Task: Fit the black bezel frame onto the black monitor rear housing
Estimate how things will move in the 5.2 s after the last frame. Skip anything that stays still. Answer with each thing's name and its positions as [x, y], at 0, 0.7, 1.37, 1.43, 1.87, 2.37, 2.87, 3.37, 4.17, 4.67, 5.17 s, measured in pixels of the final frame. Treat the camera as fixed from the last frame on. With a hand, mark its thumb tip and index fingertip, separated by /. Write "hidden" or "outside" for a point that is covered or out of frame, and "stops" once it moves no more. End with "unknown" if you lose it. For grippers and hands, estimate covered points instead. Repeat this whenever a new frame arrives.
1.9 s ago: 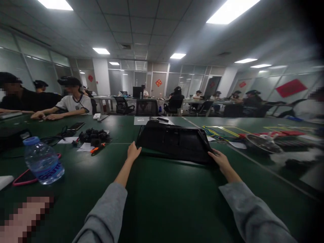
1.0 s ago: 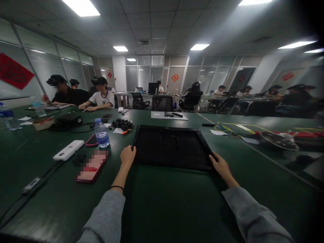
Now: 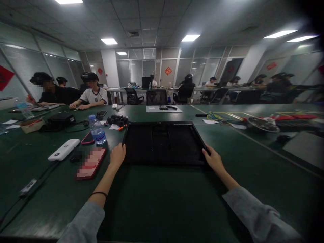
black bezel frame: [163, 142] [162, 142] [160, 142] [160, 142] [160, 143] [160, 142] [160, 141] [167, 132] [161, 142] stops
left hand: [124, 145]/[123, 147] [125, 145]/[123, 145] [115, 151]/[117, 149] stops
right hand: [203, 149]/[203, 145] [202, 148]/[202, 144] [203, 148]/[202, 145] [203, 148]/[202, 145] [203, 149]/[202, 145] [203, 149]/[203, 146] [202, 147]/[201, 145] [213, 143]/[215, 137] [203, 148]/[203, 146] [201, 147]/[201, 144] [200, 146]/[198, 143]

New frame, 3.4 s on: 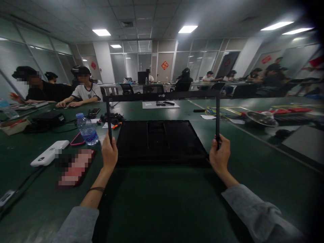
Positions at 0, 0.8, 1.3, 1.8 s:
black bezel frame: [164, 130] [158, 141] stops
left hand: [114, 139]/[111, 131] [119, 143]/[117, 140] [119, 145]/[117, 144] [118, 145]/[116, 146]
right hand: [215, 141]/[216, 135] [202, 146]/[202, 144] [200, 145]/[200, 142] [199, 144]/[197, 140]

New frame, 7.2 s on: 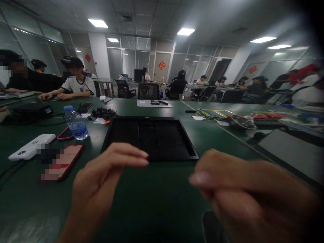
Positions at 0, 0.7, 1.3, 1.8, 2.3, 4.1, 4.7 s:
black bezel frame: [148, 138] [148, 138] [148, 127] [146, 139] [147, 140] [228, 121] [152, 128]
left hand: [125, 164]/[141, 162] [109, 140]/[108, 136] [103, 132]/[102, 127] [107, 139]/[107, 139] [108, 140]/[108, 141] [109, 140]/[108, 137] [105, 134]/[103, 131]

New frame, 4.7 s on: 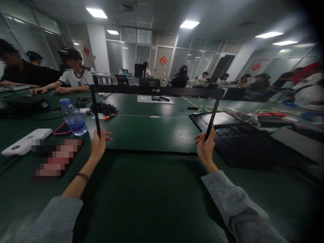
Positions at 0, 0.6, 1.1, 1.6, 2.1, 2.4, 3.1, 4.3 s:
black bezel frame: [154, 124] [152, 124] [151, 122] [148, 138] [155, 120] [155, 123] [149, 139] [150, 133]
left hand: [104, 130]/[102, 127] [98, 130]/[99, 131] [107, 135]/[103, 130] [108, 142]/[107, 139] [106, 133]/[100, 125] [109, 135]/[103, 126] [107, 143]/[109, 138] [109, 138]/[114, 134]
right hand: [203, 133]/[212, 124] [195, 135]/[197, 130] [191, 137]/[192, 134] [189, 143]/[188, 141] [201, 135]/[203, 130] [198, 136]/[200, 132] [195, 143]/[188, 141] [191, 137]/[193, 136]

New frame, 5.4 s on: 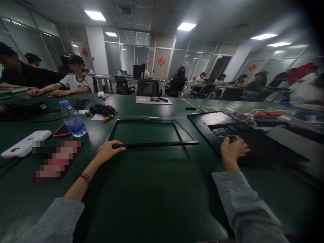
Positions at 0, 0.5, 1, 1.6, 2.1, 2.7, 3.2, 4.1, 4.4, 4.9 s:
black bezel frame: [150, 131] [144, 115] [155, 110] [154, 126] [152, 131] [150, 133] stops
black monitor rear housing: [232, 134] [207, 130] [180, 126] [151, 132] stops
left hand: [124, 147]/[122, 145] [120, 138]/[117, 137] [121, 138]/[117, 136] [124, 144]/[120, 141] [127, 154]/[123, 151] [110, 139]/[109, 138] [110, 137]/[107, 135] [109, 137]/[106, 137] [109, 137]/[105, 137] [132, 145]/[129, 132]

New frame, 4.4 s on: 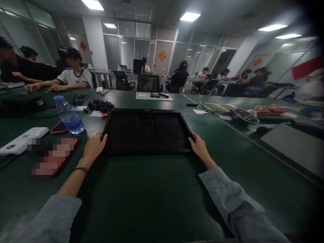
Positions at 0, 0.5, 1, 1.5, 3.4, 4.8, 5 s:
black bezel frame: [147, 130] [147, 131] [147, 131] [146, 131] [243, 126] [144, 131] [145, 134]
black monitor rear housing: [147, 131] [147, 131] [147, 131] [146, 131] [232, 130] stops
left hand: [107, 135]/[103, 134] [130, 142]/[128, 129] [111, 133]/[105, 124] [106, 134]/[103, 130] [105, 134]/[104, 131] [104, 134]/[104, 134] [106, 137]/[104, 136]
right hand: [190, 138]/[190, 132] [165, 142]/[166, 129] [184, 135]/[189, 126] [189, 138]/[189, 133] [252, 145]/[280, 140] [187, 137]/[185, 133] [187, 140]/[188, 137]

